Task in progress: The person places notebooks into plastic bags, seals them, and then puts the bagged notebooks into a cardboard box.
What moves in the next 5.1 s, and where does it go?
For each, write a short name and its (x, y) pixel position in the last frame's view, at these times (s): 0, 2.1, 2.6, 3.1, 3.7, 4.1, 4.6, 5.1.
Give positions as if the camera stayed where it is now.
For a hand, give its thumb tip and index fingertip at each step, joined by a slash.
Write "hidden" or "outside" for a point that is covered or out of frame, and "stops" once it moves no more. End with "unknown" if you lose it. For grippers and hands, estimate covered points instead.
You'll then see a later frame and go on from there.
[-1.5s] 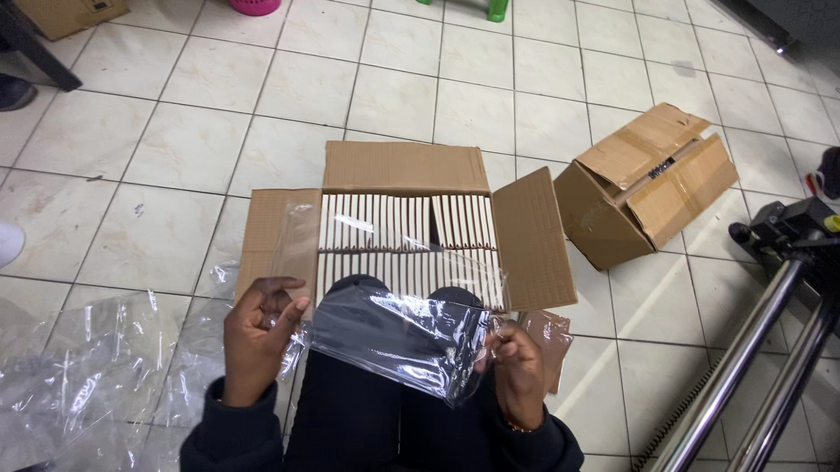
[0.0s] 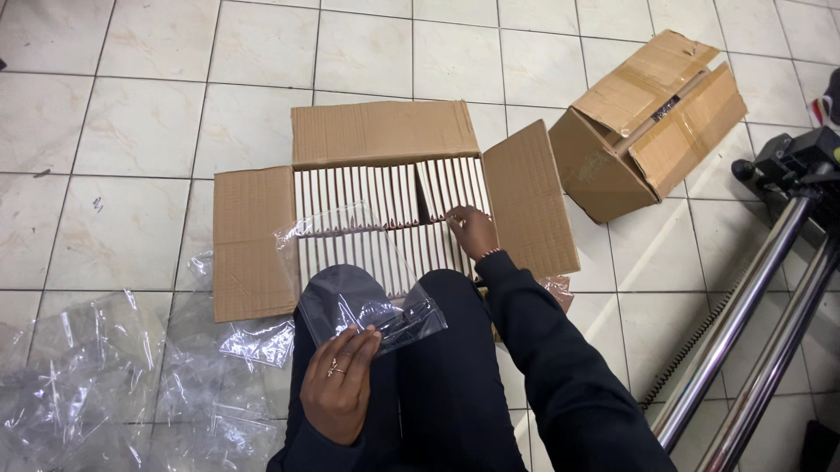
clear plastic bag: (361, 282) hidden hidden hidden (344, 280) stops
brown notebook with white logo: (432, 191) hidden hidden (473, 398) (445, 414) (470, 408) (467, 392) (462, 384)

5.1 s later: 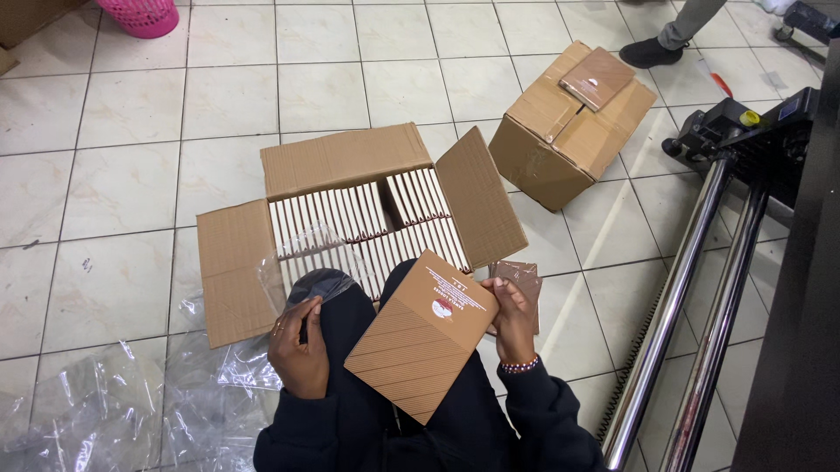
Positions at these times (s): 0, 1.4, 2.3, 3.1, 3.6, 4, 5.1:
clear plastic bag: (308, 269) (306, 270) (338, 269) (317, 287) (331, 280) (332, 271) (331, 273)
brown notebook with white logo: (421, 337) (412, 345) (411, 375) (409, 365) (406, 366) (396, 364) (391, 363)
left hand: (315, 306)/(318, 301) (304, 307)/(305, 299) (334, 329)/(347, 307) (384, 290)/(378, 288) (405, 291)/(400, 280) (408, 309)/(410, 301) (364, 332)/(368, 323)
right hand: (495, 282)/(484, 286) (442, 314)/(448, 288) (430, 361)/(431, 332) (406, 346)/(402, 314) (397, 350)/(404, 336) (404, 355)/(400, 322) (407, 335)/(401, 319)

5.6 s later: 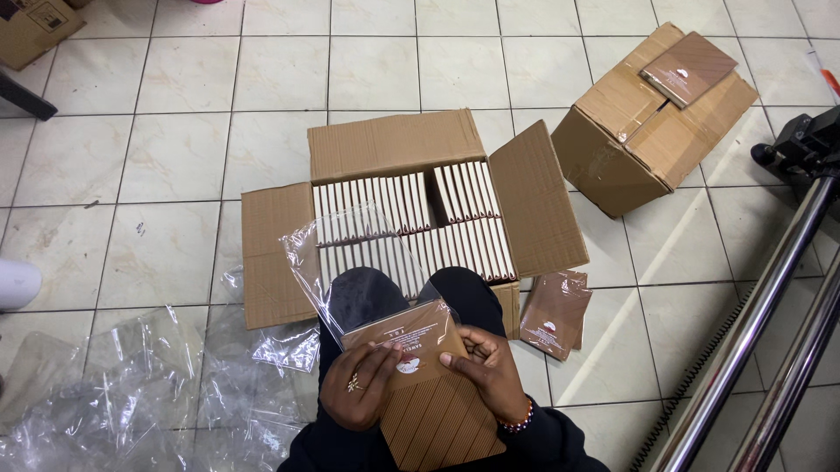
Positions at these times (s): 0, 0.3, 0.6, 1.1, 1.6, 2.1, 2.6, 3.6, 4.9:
clear plastic bag: (365, 278) (357, 270) (357, 277) (370, 286) (389, 262) (402, 272) (413, 266) (448, 286) (386, 322)
brown notebook with white logo: (423, 385) (418, 391) (420, 396) (419, 389) (425, 369) (431, 333) (432, 308) (450, 294) (386, 322)
left hand: (389, 367)/(397, 347) (430, 345)/(437, 324) (452, 339)/(448, 330) (432, 365)/(432, 354) (421, 354)/(422, 343) (435, 354)/(441, 336) (435, 334)/(446, 311) (473, 351)/(479, 335) (420, 412)/(417, 399)
right hand: (441, 357)/(440, 335) (437, 368)/(438, 339) (436, 373)/(437, 345) (437, 417)/(433, 354) (455, 388)/(447, 346) (480, 357)/(461, 318) (475, 363)/(491, 376) (473, 339)/(485, 304) (414, 394)/(412, 379)

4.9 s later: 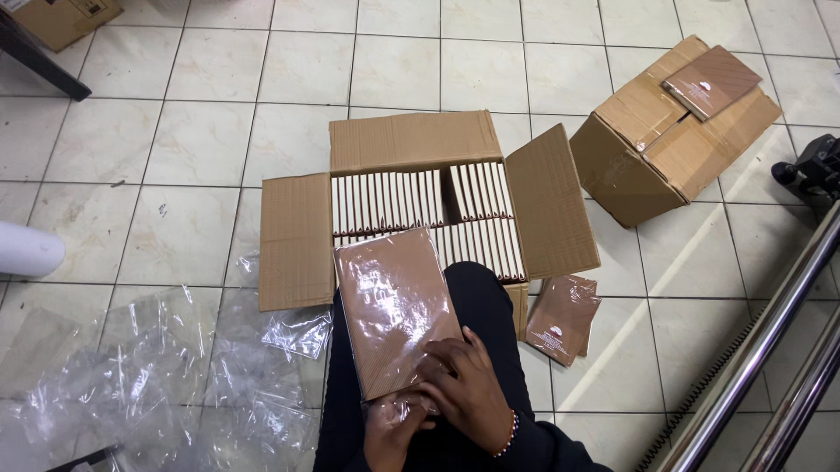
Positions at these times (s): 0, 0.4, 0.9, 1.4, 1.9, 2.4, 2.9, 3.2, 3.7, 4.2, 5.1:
clear plastic bag: (396, 312) (393, 311) (388, 310) (395, 312) (404, 311) (398, 302) (399, 302) (399, 307) (401, 313) (427, 385) (524, 342)
brown notebook with white logo: (396, 312) (393, 308) (388, 306) (394, 309) (404, 311) (398, 302) (399, 302) (399, 307) (401, 313) (427, 385) (524, 342)
left hand: (424, 403)/(421, 391) (416, 393)/(430, 396) (381, 425)/(366, 420) (354, 398)/(362, 387) (383, 395)/(373, 400) (376, 379)/(369, 393) (367, 375)/(366, 390) (336, 389)/(331, 380) (379, 396)/(397, 371) (441, 444)/(438, 436) (493, 364)/(493, 351)
right hand: (421, 382)/(420, 366) (417, 366)/(411, 351) (445, 412)/(436, 383) (466, 377)/(449, 384) (484, 369)/(479, 371) (468, 342)/(476, 358) (465, 335)/(482, 359) (465, 336)/(481, 358) (483, 330)/(499, 351) (510, 425)/(479, 393) (572, 335)/(568, 327)

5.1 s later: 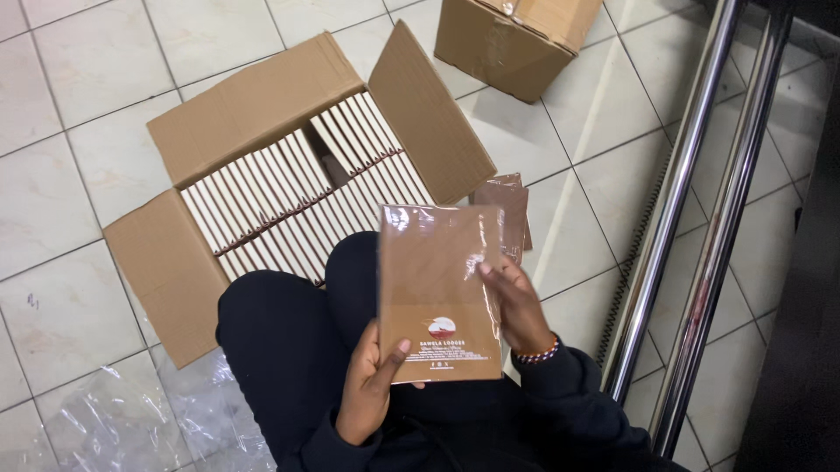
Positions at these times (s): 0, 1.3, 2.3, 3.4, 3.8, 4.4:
clear plastic bag: (440, 294) (542, 190) (411, 261) stops
brown notebook with white logo: (440, 294) (542, 190) (411, 261) stops
left hand: (406, 340)/(409, 320) (390, 317)/(401, 312) outside outside outside outside
right hand: (482, 267)/(480, 255) (534, 234)/(545, 224) (478, 235)/(482, 226) (490, 208)/(491, 195) (480, 203)/(488, 197) (470, 203)/(479, 196)

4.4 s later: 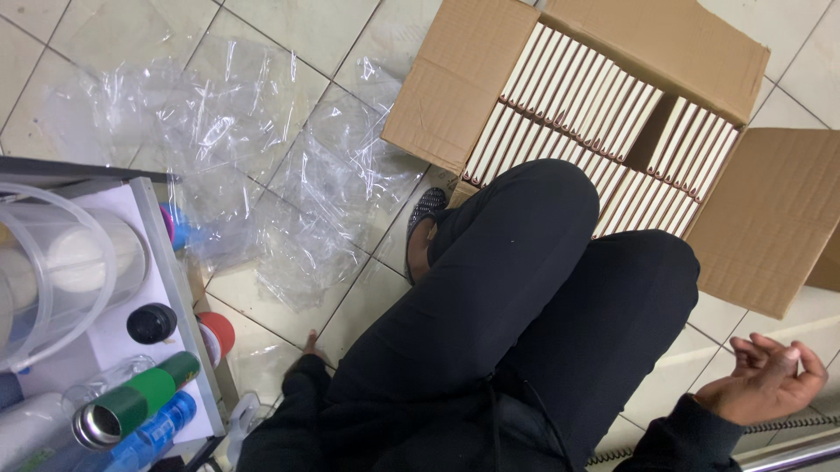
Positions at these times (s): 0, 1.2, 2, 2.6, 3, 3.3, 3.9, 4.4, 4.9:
clear plastic bag: (269, 367) (632, 273) (642, 258) (680, 287) (684, 316) (682, 404) outside (686, 447) (718, 377)
left hand: (270, 322)/(244, 332) (565, 332)/(570, 281) (638, 313)/(689, 316) (627, 334)/(691, 324) (684, 376)/(691, 374) (713, 464)/(745, 441) (738, 437)/(721, 423) (751, 425)/(771, 381) (776, 363)/(756, 371)
right hand: (793, 348)/(797, 349) (672, 347)/(698, 331) (660, 339)/(681, 318) (724, 356)/(713, 343) (781, 421)/(777, 393) outside/(731, 454) outside outside/(797, 426) (706, 389)/(746, 400)

